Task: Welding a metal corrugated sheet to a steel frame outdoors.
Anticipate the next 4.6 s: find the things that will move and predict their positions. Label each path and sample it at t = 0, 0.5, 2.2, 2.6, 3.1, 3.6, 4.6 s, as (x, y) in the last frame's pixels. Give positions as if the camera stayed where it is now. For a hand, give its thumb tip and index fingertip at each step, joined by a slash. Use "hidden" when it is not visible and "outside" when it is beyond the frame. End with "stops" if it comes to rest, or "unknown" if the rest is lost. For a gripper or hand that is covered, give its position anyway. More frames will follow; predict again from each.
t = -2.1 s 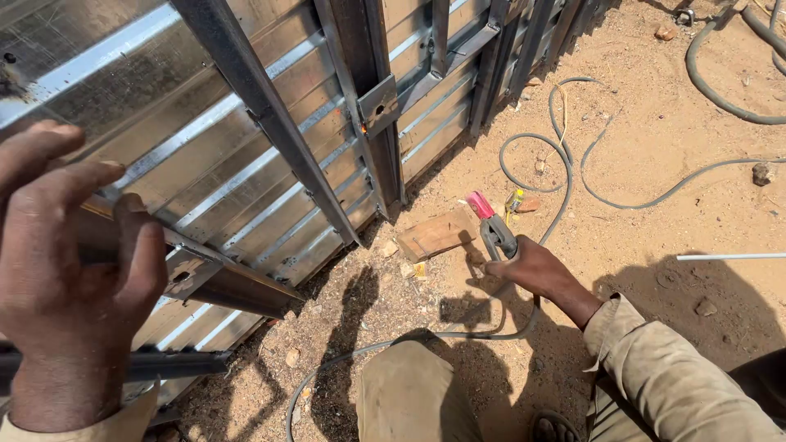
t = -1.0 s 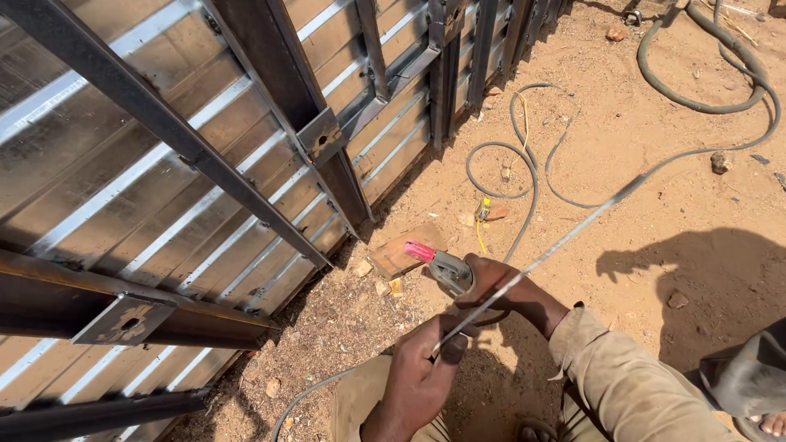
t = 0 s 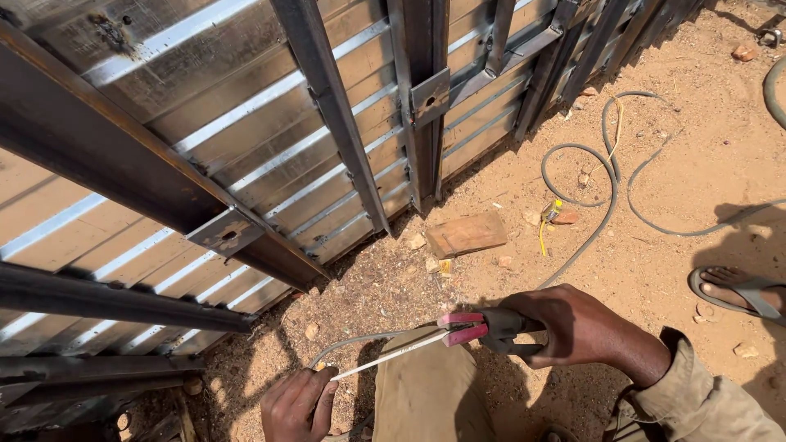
red and black electrode holder with cable: (491, 325) (507, 361) hidden (471, 344) (473, 343) (468, 350) (473, 347)
white welding rod: (388, 356) (381, 351) hidden (430, 188) (440, 192) (436, 198) (438, 185)
left hand: (333, 380)/(330, 374) (318, 373)/(311, 372) (425, 392)/(422, 380) outside (515, 415)/(513, 402) (505, 413)/(504, 397) (506, 417)/(502, 398)
right hand: (532, 362)/(492, 310) (512, 423)/(500, 355) unknown

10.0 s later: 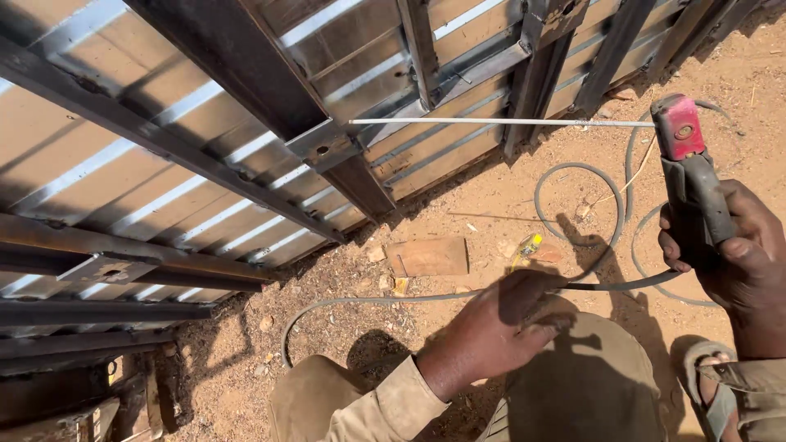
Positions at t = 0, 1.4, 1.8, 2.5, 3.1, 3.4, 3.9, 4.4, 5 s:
red and black electrode holder with cable: (691, 178) hidden hidden (644, 147) (545, 169) (547, 178) (539, 195) stops
white welding rod: (501, 122) hidden hidden (499, 142) (429, 155) (436, 154) (432, 175) (432, 178) (429, 181)
left hand: (559, 327)/(559, 280) (274, 50)/(157, 32) (243, 109)/(130, 119) (257, 79)/(217, 82) (596, 197)/(537, 201) (590, 206)/(541, 201) (581, 233)/(540, 214) (586, 235)/(541, 216) (587, 238)/(538, 218)

